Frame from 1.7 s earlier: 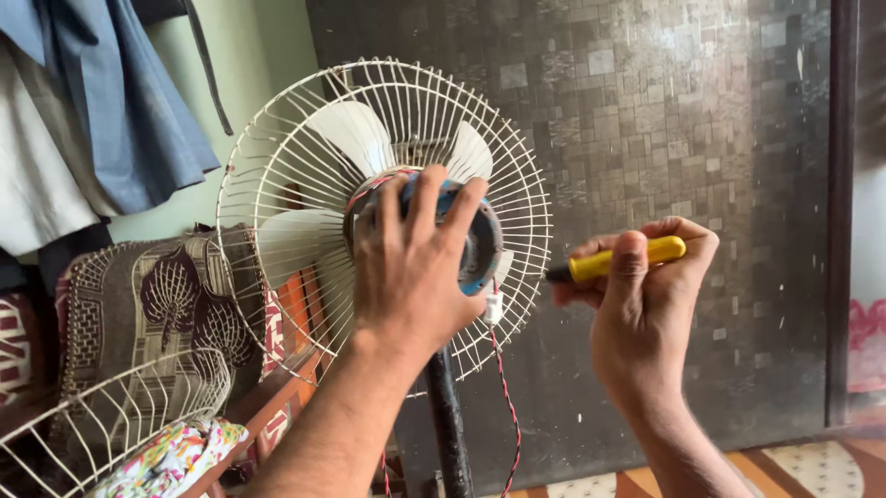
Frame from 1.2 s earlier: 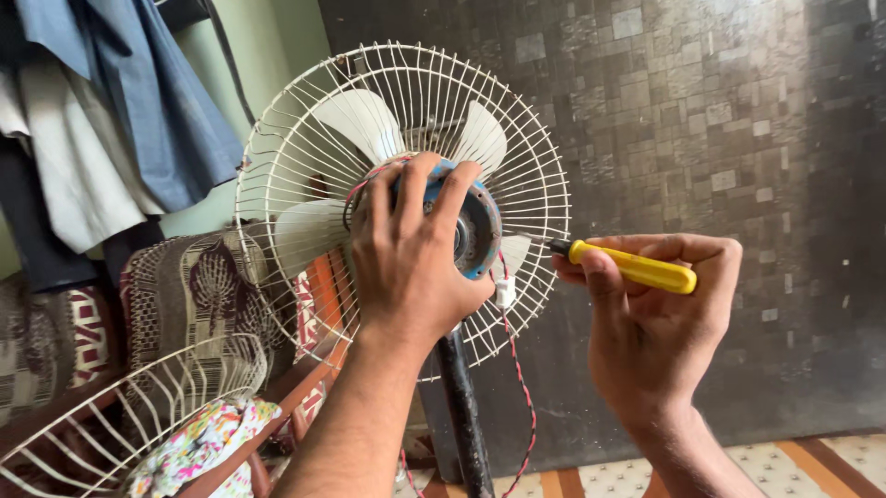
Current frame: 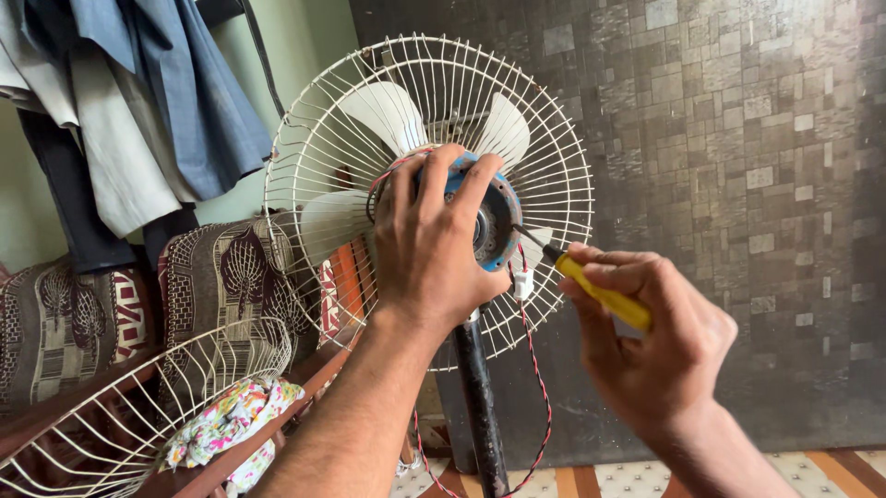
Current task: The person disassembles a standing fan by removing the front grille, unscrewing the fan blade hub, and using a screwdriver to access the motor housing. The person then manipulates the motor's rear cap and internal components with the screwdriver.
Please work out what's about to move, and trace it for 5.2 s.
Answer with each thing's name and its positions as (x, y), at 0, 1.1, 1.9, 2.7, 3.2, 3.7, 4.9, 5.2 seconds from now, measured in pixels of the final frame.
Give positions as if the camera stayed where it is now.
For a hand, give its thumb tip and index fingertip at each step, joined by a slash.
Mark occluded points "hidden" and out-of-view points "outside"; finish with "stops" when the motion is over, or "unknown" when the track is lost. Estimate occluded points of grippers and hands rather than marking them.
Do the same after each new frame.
yellow-handled screwdriver: (570, 267) (524, 262) (611, 220) (555, 229) (484, 256) (420, 233) hidden hidden
standing fan with blue motor housing: (454, 214) (451, 213) (456, 215) (452, 216) (442, 209) (442, 209) (431, 214) (432, 215)
left hand: (493, 253)/(494, 161) (498, 256)/(492, 164) (485, 304)/(437, 149) (477, 298)/(442, 158) (482, 262)/(465, 243) (420, 241)/(407, 244) (387, 261)/(379, 258) (381, 259)/(374, 262)
right hand: (567, 272)/(600, 274) (517, 310)/(528, 267) (620, 238)/(606, 205) (560, 246)/(534, 251) (481, 280)/(465, 273) (444, 290)/(441, 284) (430, 299)/(452, 199) (424, 302)/(453, 200)

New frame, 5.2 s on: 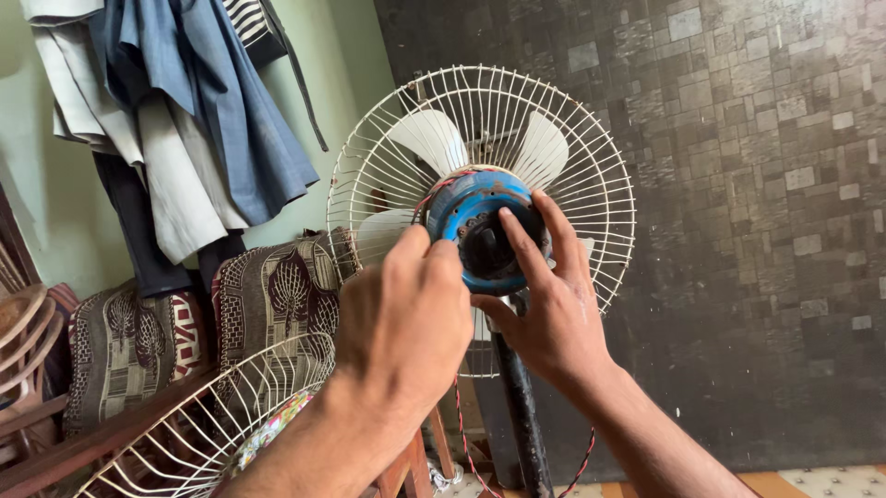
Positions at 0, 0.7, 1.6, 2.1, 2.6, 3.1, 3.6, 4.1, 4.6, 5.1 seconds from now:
left hand: (444, 266)/(436, 269) (452, 262)/(435, 271) (416, 272)/(417, 272) (425, 261)/(407, 268) (429, 258)/(405, 267) (426, 259)/(401, 267) (400, 260)/(397, 254) (413, 261)/(395, 259) (429, 253)/(403, 255) (406, 260)/(399, 254)
right hand: (479, 306)/(504, 211) (478, 306)/(503, 212) (467, 283)/(506, 176) (463, 290)/(493, 183) (460, 289)/(488, 186) (458, 290)/(486, 186) (456, 293)/(484, 188) (462, 293)/(491, 184) stops

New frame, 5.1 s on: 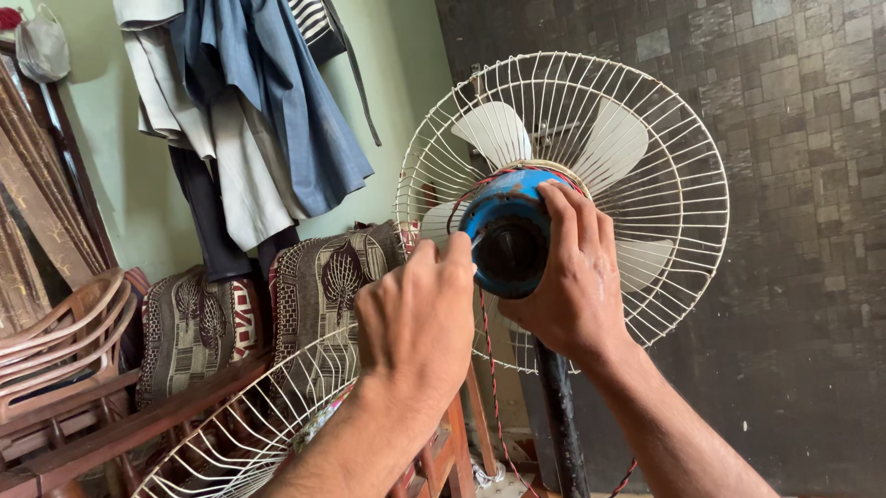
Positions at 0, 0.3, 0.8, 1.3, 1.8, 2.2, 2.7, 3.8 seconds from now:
yellow-handled screwdriver: (475, 242) (473, 244) (471, 247) (460, 261) (460, 260) hidden hidden (473, 247)
left hand: (452, 262)/(445, 256) (454, 274)/(448, 257) (467, 258)/(445, 250) (467, 266)/(446, 271) (468, 271)/(445, 268) (453, 263)/(454, 241) (474, 279)/(471, 274) (467, 255)/(443, 257)

